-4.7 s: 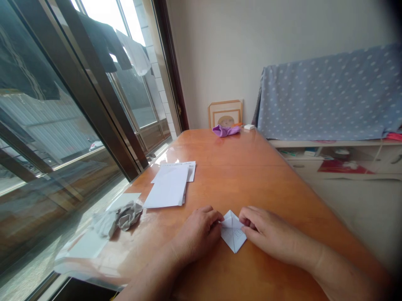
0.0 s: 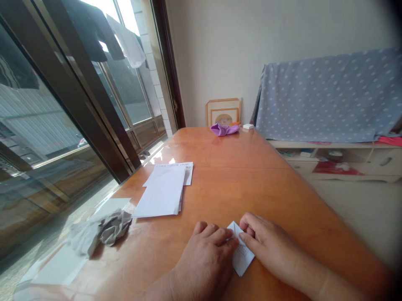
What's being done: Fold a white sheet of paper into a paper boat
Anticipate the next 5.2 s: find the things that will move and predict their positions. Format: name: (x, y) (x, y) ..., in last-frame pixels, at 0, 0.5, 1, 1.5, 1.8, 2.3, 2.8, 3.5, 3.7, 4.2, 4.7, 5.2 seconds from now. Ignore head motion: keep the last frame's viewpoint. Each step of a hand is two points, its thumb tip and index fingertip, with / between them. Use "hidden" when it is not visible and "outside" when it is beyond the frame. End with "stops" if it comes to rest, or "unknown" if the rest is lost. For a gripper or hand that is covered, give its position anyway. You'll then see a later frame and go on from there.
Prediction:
left hand: (234, 261)/(240, 252) (235, 260)/(240, 252) (233, 259)/(240, 249) (235, 260)/(242, 247) (234, 260)/(241, 246) (234, 260)/(242, 247) (234, 260)/(242, 250) (237, 264)/(242, 252) (236, 263)/(238, 252) (245, 277)/(243, 252) (243, 279)/(244, 258) (240, 278)/(241, 259)
right hand: (244, 233)/(246, 237) (244, 233)/(246, 237) (249, 225)/(248, 213) (247, 236)/(246, 203) (258, 237)/(251, 203) (248, 230)/(249, 230) (252, 240)/(258, 237) (246, 241)/(235, 235) (245, 240)/(237, 238) (246, 244)/(236, 235) (244, 245)/(238, 238) (241, 240)/(233, 229)

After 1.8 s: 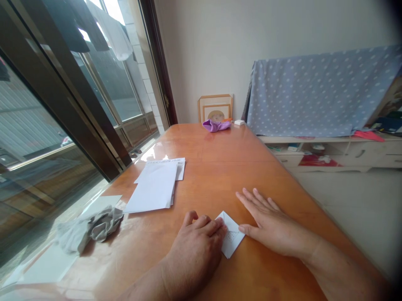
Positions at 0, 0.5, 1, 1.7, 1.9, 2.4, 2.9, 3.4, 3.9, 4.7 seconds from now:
left hand: (222, 246)/(229, 233) (222, 245)/(230, 234) (222, 245)/(229, 236) (224, 248)/(230, 238) (223, 248)/(226, 238) (231, 258)/(230, 237) (229, 260)/(231, 242) (227, 260)/(228, 243) (228, 264)/(225, 238) (227, 270)/(214, 238)
right hand: (244, 224)/(239, 194) (235, 218)/(236, 218) (239, 227)/(244, 224) (233, 227)/(224, 224) (232, 227)/(226, 226) (233, 230)/(225, 223) (231, 231)/(226, 226) (228, 227)/(222, 219) stops

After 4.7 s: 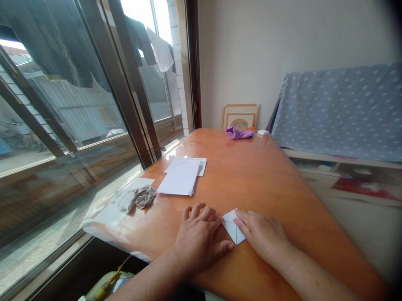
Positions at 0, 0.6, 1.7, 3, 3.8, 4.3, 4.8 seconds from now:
small folded white paper: (235, 227) (236, 226) (236, 226) (246, 211) (236, 215) (237, 226) (236, 221)
left hand: (235, 246)/(226, 223) (234, 235)/(238, 231) (226, 220)/(229, 215) (252, 231)/(249, 212) (218, 225)/(223, 208) (224, 231)/(227, 235) (224, 225)/(229, 226)
right hand: (238, 218)/(237, 213) (241, 219)/(236, 215) (244, 218)/(248, 220) (253, 200)/(255, 212) (248, 209)/(246, 209) (255, 233)/(251, 230) (247, 230)/(254, 236)

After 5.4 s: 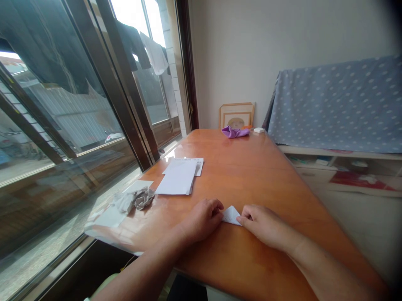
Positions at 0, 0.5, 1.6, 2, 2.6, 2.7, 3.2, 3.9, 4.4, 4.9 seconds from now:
left hand: (219, 215)/(222, 212) (218, 216)/(222, 213) (226, 229)/(230, 228) (228, 232)/(232, 225) (228, 230)/(233, 224) (228, 230)/(233, 224) (228, 231)/(233, 224) (228, 231)/(233, 223) (227, 231)/(232, 223) (223, 229)/(227, 226)
right hand: (241, 217)/(248, 225) (241, 217)/(249, 225) (240, 215)/(246, 224) (239, 215)/(246, 223) (240, 216)/(247, 222) (240, 216)/(247, 221) (238, 219)/(251, 223) (241, 217)/(236, 219) (238, 216)/(231, 217) (237, 217)/(239, 220)

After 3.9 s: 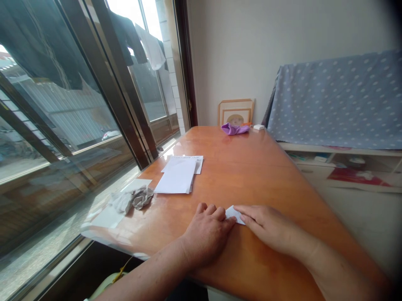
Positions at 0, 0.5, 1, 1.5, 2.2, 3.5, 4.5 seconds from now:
left hand: (230, 231)/(235, 222) (229, 230)/(234, 222) (225, 228)/(229, 225) (227, 232)/(225, 229) (221, 229)/(220, 227) (224, 218)/(227, 218) (226, 220)/(235, 213)
right hand: (244, 216)/(238, 218) (240, 215)/(233, 216) (239, 216)/(241, 219) (237, 218)/(240, 219) (237, 217)/(240, 219) (237, 218)/(238, 218) (234, 218)/(233, 217)

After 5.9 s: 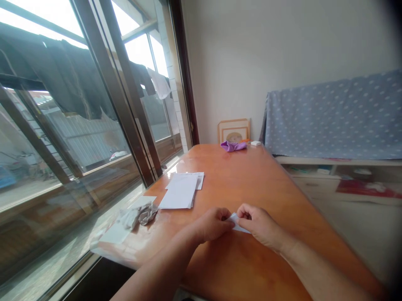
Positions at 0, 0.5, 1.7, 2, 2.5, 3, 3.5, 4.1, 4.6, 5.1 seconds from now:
small folded white paper: (236, 223) (238, 203) (238, 201) (237, 201) (235, 200) (239, 193) (237, 195) (237, 196) (235, 198) (237, 200)
left hand: (233, 225)/(231, 226) (243, 203)/(240, 208) (233, 195)/(232, 206) (231, 194)/(231, 205) (230, 193)/(230, 204) (227, 189)/(234, 201) (237, 199)/(234, 209) (229, 193)/(229, 204) (223, 191)/(225, 201) (227, 192)/(228, 201)
right hand: (238, 219)/(241, 222) (244, 201)/(246, 211) (237, 203)/(235, 210) (240, 201)/(239, 212) (247, 196)/(244, 210) (246, 197)/(248, 209) (241, 201)/(239, 210) (240, 203)/(240, 213) (239, 204)/(240, 216) (241, 198)/(238, 202)

